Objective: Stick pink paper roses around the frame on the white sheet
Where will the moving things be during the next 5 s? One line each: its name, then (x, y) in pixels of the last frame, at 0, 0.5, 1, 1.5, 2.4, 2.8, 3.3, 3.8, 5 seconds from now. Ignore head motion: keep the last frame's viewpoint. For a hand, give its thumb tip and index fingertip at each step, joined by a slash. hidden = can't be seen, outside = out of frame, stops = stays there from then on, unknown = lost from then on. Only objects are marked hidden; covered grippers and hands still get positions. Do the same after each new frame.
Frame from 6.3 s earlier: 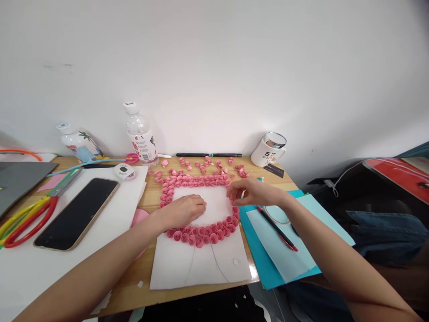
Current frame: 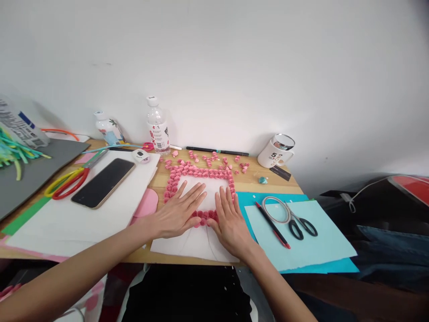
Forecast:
roll of white double-sided tape: (276, 210) (276, 210) (276, 210) (273, 206) (202, 184) (207, 174) (209, 181) (210, 178) (238, 176)
left hand: (201, 220)/(208, 196) (199, 214)/(209, 196) (197, 209)/(202, 185) (195, 190)/(202, 188) (194, 185)/(195, 188) (196, 178)/(195, 171) (196, 185)/(193, 184) (198, 179)/(193, 180) (179, 176)/(175, 181)
right hand: (208, 219)/(214, 194) (198, 219)/(200, 197) (208, 212)/(210, 192) (266, 199)/(266, 204) (213, 193)/(207, 190) (205, 191)/(202, 185) (196, 198)/(200, 200) (206, 200)/(194, 193) (238, 181)/(237, 187)

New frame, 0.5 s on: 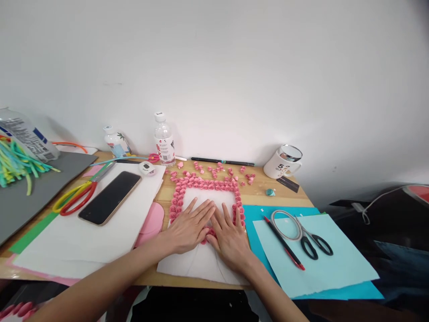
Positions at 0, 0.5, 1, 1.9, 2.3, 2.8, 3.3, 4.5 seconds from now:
roll of white double-sided tape: (286, 224) (286, 224) (284, 221) (212, 201) (217, 191) (219, 199) (222, 198) (246, 189)
left hand: (207, 229)/(216, 211) (206, 225)/(210, 199) (203, 206)/(210, 203) (204, 202)/(204, 204) (206, 196)/(204, 188) (206, 203)/(203, 202) (209, 198)/(203, 198) (186, 188)/(182, 194)
right hand: (206, 235)/(207, 211) (216, 228)/(218, 206) (276, 214)/(276, 218) (224, 213)/(217, 208) (215, 209)/(212, 203) (206, 217)/(209, 218) (218, 220)/(205, 212) (246, 194)/(245, 201)

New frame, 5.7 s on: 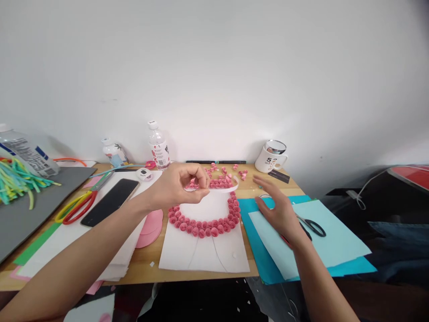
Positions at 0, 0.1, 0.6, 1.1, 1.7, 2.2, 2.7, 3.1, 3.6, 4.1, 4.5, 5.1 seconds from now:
long white tape strip: (221, 190) (228, 183) (201, 164) (203, 174) (202, 180) (200, 180) stops
left hand: (210, 192)/(201, 191) (208, 187)/(197, 185) (187, 174)/(180, 178) (187, 185)/(184, 190) (183, 188)/(182, 190) (183, 187)/(183, 189) (181, 187)/(183, 187) (180, 188)/(182, 188) (180, 185)/(184, 186) (183, 181)/(185, 184) (183, 184)/(183, 184) (191, 205)/(196, 207)
right hand: (256, 196)/(253, 183) (251, 190)/(241, 173) (229, 173)/(231, 177) (226, 184)/(226, 184) stops

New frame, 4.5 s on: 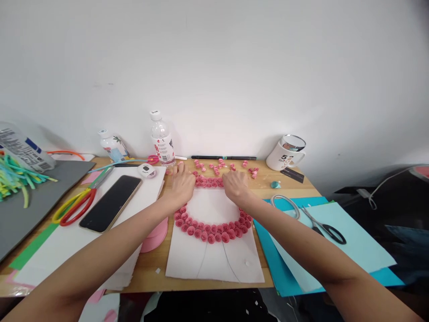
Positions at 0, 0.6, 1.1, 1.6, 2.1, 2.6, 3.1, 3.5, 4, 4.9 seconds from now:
left hand: (190, 183)/(188, 182) (198, 207)/(203, 208) (190, 203)/(201, 200) (205, 195)/(213, 193) (213, 198)/(223, 191) (235, 190)/(233, 195) stops
right hand: (232, 183)/(226, 185) (228, 182)/(227, 181) (241, 176)/(241, 173) (243, 194)/(238, 195) (241, 194)/(238, 196) (260, 199)/(256, 193) (247, 248)/(245, 248) (249, 252)/(245, 252) (247, 253)/(241, 254) (246, 254)/(240, 253)

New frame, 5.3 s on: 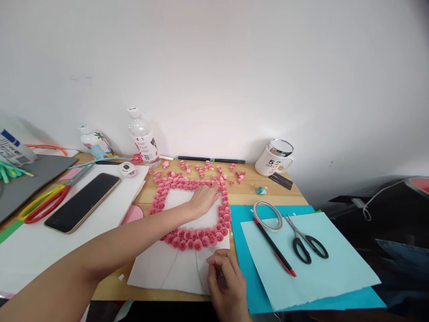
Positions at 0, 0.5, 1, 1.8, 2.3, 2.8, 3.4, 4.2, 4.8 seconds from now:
roll of white double-sided tape: (267, 216) (267, 216) (267, 216) (267, 216) (267, 216) (267, 216) (266, 209) (190, 216) (202, 212)
white tape backing strip: hidden hidden (207, 182) (158, 180) (206, 222) hidden hidden hidden hidden
left hand: (218, 194)/(215, 198) (212, 197)/(215, 202) (202, 187)/(204, 187) (148, 161)/(151, 162) (198, 257)/(196, 264) (215, 235)/(225, 240) (182, 186)/(188, 184) (185, 218)/(189, 191) (180, 221)/(179, 219)
right hand: (216, 266)/(208, 266) (216, 266)/(208, 265) (212, 265)/(204, 263) (206, 269)/(201, 268) (233, 269)/(218, 241) unknown

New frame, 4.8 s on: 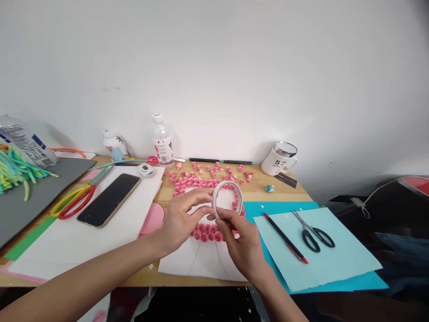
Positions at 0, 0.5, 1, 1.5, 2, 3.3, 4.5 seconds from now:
roll of white double-sided tape: (227, 200) (226, 199) (243, 189) (245, 189) (297, 196) (283, 214) (283, 214)
short white tape strip: hidden hidden (220, 197) (216, 194) (207, 196) (189, 197) (185, 200)
left hand: (212, 206)/(211, 205) (211, 201)/(208, 208) (208, 191)/(203, 198) (201, 188)/(196, 195) (196, 186)/(189, 190) (187, 189)/(186, 191) (184, 192)/(186, 192)
right hand: (220, 221)/(212, 214) (220, 219)/(213, 213) (242, 205)/(237, 201) (246, 205)/(241, 198) (287, 199)/(285, 196) (195, 209)/(195, 218) (188, 211)/(188, 217)

